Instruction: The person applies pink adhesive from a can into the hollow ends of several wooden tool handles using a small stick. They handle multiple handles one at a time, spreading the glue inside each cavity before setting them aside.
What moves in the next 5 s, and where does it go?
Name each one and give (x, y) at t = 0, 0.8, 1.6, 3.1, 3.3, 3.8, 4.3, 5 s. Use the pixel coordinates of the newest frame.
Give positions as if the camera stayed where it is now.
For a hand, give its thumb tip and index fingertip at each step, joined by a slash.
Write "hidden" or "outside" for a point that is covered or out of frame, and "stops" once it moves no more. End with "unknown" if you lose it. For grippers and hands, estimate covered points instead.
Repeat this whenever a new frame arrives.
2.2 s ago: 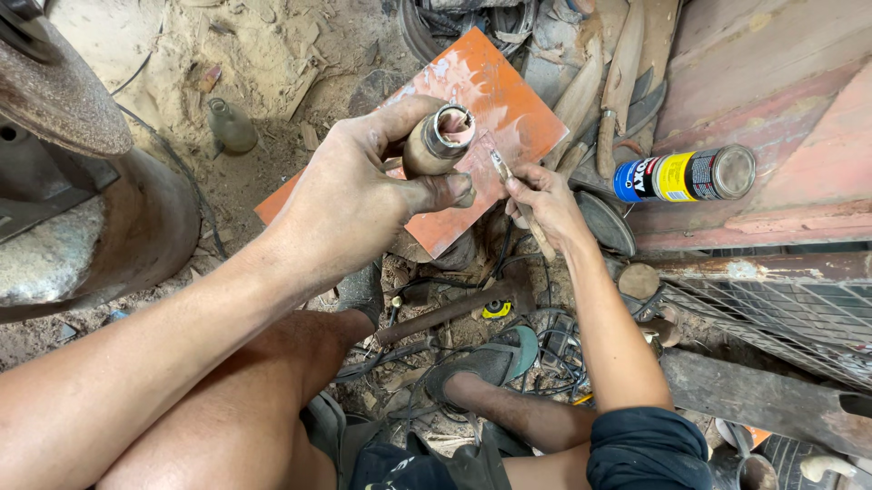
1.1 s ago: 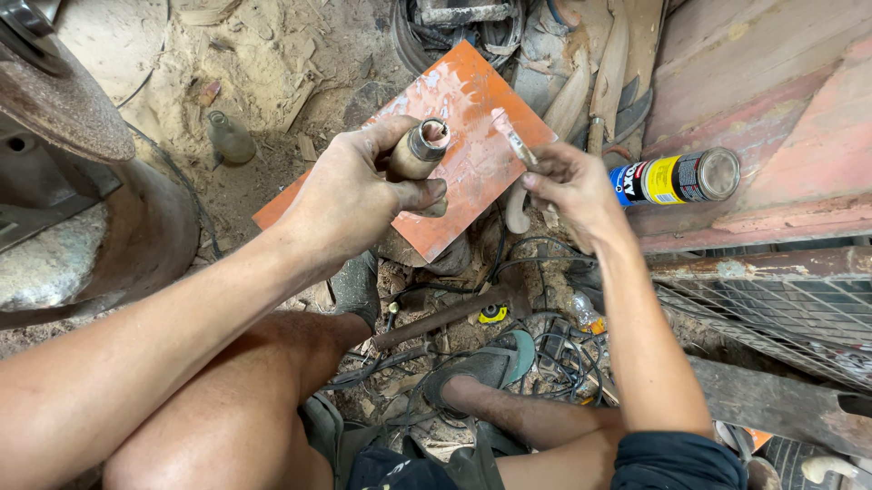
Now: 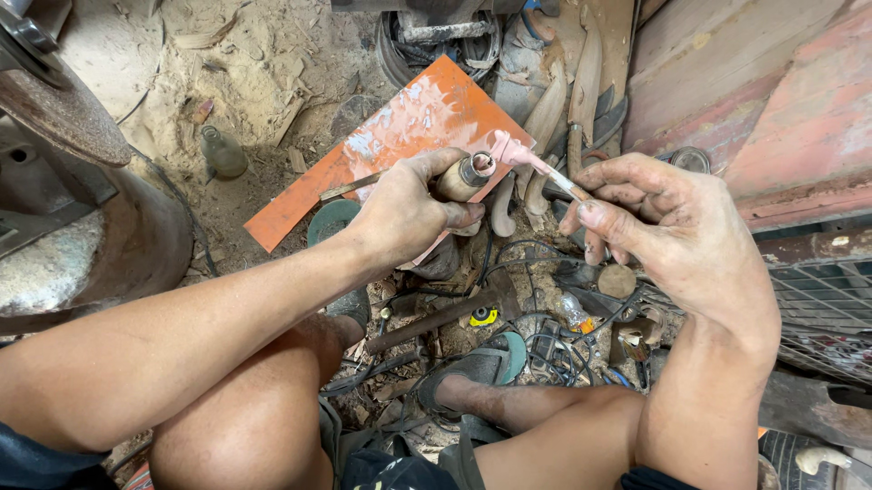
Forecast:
wooden handle with metal ferrule: (462, 178) (432, 175) (434, 181) (445, 185) (445, 186) (447, 189) stops
wooden glue applicator stick: (565, 185) (543, 182) (535, 184) stops
right hand: (586, 210)/(576, 183) (558, 203)/(549, 180) (548, 203)/(540, 183) (540, 194)/(529, 183) (537, 203)/(543, 176) (543, 197)/(531, 181) (536, 207)/(534, 187) (539, 196)/(532, 177)

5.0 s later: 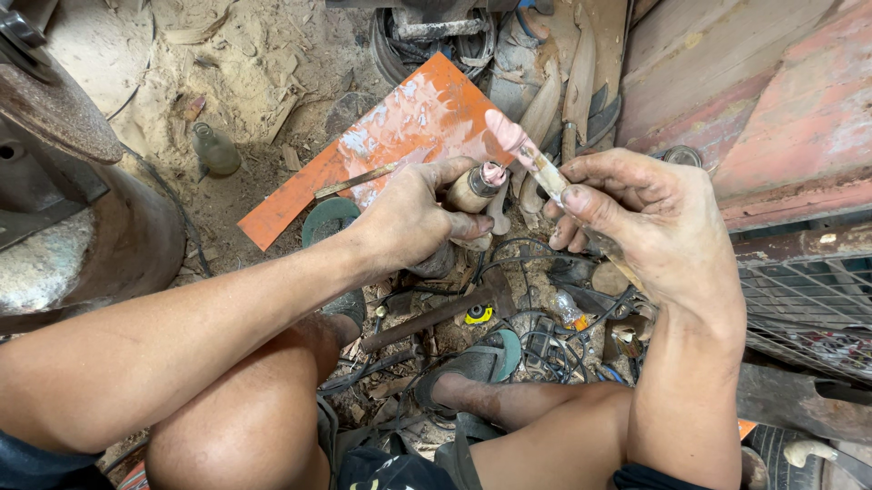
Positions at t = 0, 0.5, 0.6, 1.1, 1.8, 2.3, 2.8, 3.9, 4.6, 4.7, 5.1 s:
wooden handle with metal ferrule: (474, 189) (432, 160) (420, 146) (447, 136) (603, 248) (573, 277) (564, 272) (546, 272) stops
wooden glue applicator stick: (559, 188) (496, 169) (478, 183) (453, 179) (428, 190) stops
curved steel blade with bright edge: (604, 120) (604, 120) (604, 120) (604, 120) (604, 120) (604, 120) (604, 120) (604, 120) (604, 120) (604, 120) (573, 155)
left hand: (484, 232)/(495, 188) (453, 203)/(461, 154) (448, 182)/(453, 138) (472, 169)/(474, 139) (601, 266)/(622, 229) (575, 281)/(592, 263) (559, 279)/(571, 261) (560, 197)/(566, 196) (539, 190)/(538, 185) (538, 191)/(535, 191) (562, 200)/(557, 197)
right hand: (566, 197)/(557, 176) (499, 191)/(508, 177) (480, 196)/(487, 185) (449, 191)/(464, 177) (609, 285)/(614, 263) (707, 315)/(712, 301) (674, 313)/(678, 298) (677, 291)/(680, 277) (655, 279)/(657, 270) (641, 279)/(644, 269) (566, 198)/(582, 207)

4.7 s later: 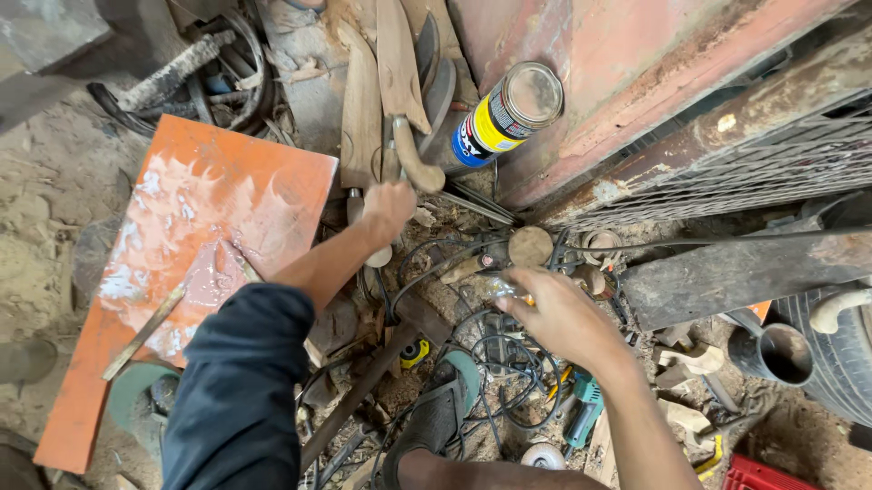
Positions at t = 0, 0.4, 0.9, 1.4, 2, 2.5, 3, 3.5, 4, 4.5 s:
curved steel blade with bright edge: (439, 95) (417, 142) (437, 213) (530, 347) (458, 323) (494, 310) (479, 310) stops
wooden handle with metal ferrule: (413, 159) (413, 159) (413, 159) (413, 159) (413, 159) (413, 159) (370, 176) (379, 178) (389, 190) (452, 184)
wooden knife sheath: (399, 65) (399, 65) (399, 65) (399, 65) (399, 65) (399, 65) (399, 65) (399, 65) (377, 87) (398, 85)
left hand: (398, 205)/(396, 206) (409, 220)/(407, 214) (452, 356)/(455, 354) (487, 354)/(492, 341) (415, 343)/(421, 333) (465, 310)/(476, 291) (390, 195)/(359, 177) (381, 175)/(358, 162) (374, 92)/(353, 101) (394, 111)/(388, 110)
right hand: (501, 301)/(510, 273) (415, 211)/(448, 201) (465, 282)/(470, 271) (461, 393)/(467, 376) (467, 395)/(462, 390) (474, 356)/(470, 352) (425, 301)/(437, 313) (394, 190)/(407, 185) (390, 212)/(400, 181) (416, 207)/(425, 206)

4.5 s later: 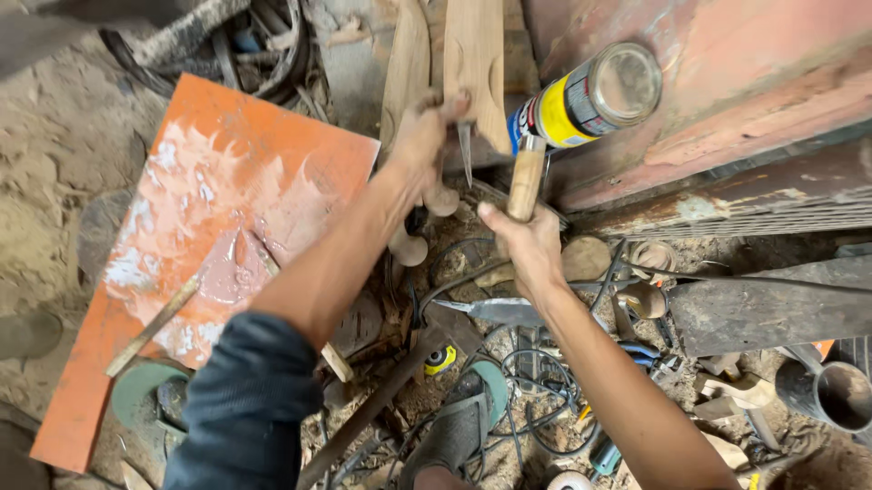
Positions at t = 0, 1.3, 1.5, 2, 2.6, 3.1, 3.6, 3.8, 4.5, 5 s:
wooden handle with metal ferrule: (525, 188) outside outside outside outside outside outside outside outside (340, 482)
wooden knife sheath: (474, 65) (471, 333) (470, 401) (648, 467) outside outside hidden hidden hidden hidden
long dark steel blade: (466, 152) outside outside outside outside outside hidden hidden outside outside
left hand: (464, 96)/(454, 93) (208, 179)/(202, 165) (373, 431)/(385, 397) (526, 448)/(524, 427) (582, 489)/(565, 472) (501, 482)/(625, 485) unknown
right hand: (483, 212)/(491, 210) outside outside outside outside outside outside outside outside outside/(343, 488)

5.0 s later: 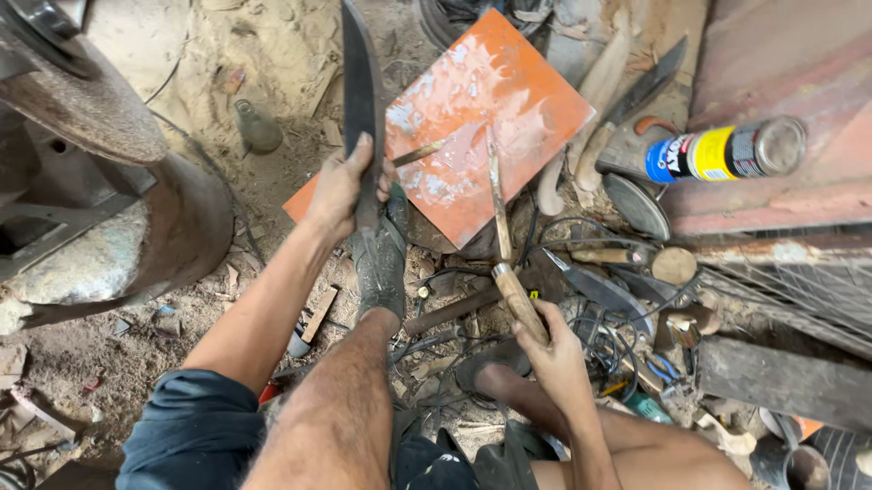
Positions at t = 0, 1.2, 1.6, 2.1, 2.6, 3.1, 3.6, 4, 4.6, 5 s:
wooden glue applicator stick: (497, 197) (497, 197) (497, 197) (496, 174) (523, 153) (499, 178) (495, 192) (531, 177) (562, 174) (566, 178)
wooden handle with metal ferrule: (522, 305) (486, 244) (474, 231) (419, 219) (419, 221) (410, 218) (406, 208) (425, 118) (432, 140) (436, 148)
long dark steel blade: (362, 116) (383, 148) (390, 138) stops
left hand: (367, 138)/(381, 155) (388, 184)/(374, 167) (427, 204)/(423, 202) (432, 218)/(428, 203) (433, 226)/(430, 211) (426, 221)/(421, 205) (424, 211)/(419, 196) (445, 137)/(433, 106) (448, 150)/(438, 123) (449, 166)/(444, 138)
right hand: (514, 329)/(528, 306) (501, 272)/(496, 245) (465, 269)/(485, 236) (494, 208)/(518, 189) (539, 179)/(534, 161) (518, 204)/(507, 186) (499, 218)/(505, 200) (536, 196)/(537, 182) (557, 175)/(550, 174) (564, 169)/(554, 175)

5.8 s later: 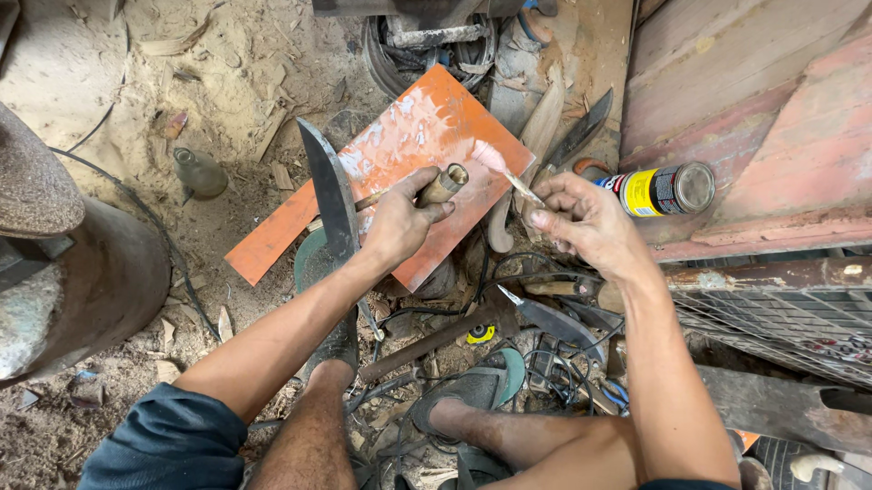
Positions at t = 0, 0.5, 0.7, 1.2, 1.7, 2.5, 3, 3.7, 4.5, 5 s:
wooden glue applicator stick: (531, 196) (543, 197) (550, 196) (549, 199) (562, 197) (578, 198) (584, 201) (591, 204) stops
wooden handle with metal ferrule: (439, 191) (450, 187) (451, 188) (451, 190) (463, 199) (471, 201) (479, 207) (482, 210) (477, 203) (489, 204)
left hand: (451, 211)/(441, 176) (463, 212)/(453, 173) (464, 213)/(454, 175) (463, 215)/(457, 179) (473, 226)/(477, 187) (482, 232)/(485, 190) (483, 238)/(492, 193) (485, 240)/(499, 193) (481, 234)/(488, 185) (492, 236)/(505, 188)
right hand: (534, 220)/(535, 201) (548, 217)/(553, 189) (554, 213)/(561, 187) (553, 217)/(561, 189) (564, 216)/(572, 181) (587, 217)/(592, 183) (594, 216)/(612, 190) (596, 215)/(621, 186) (607, 210)/(630, 183) (596, 212)/(622, 183)

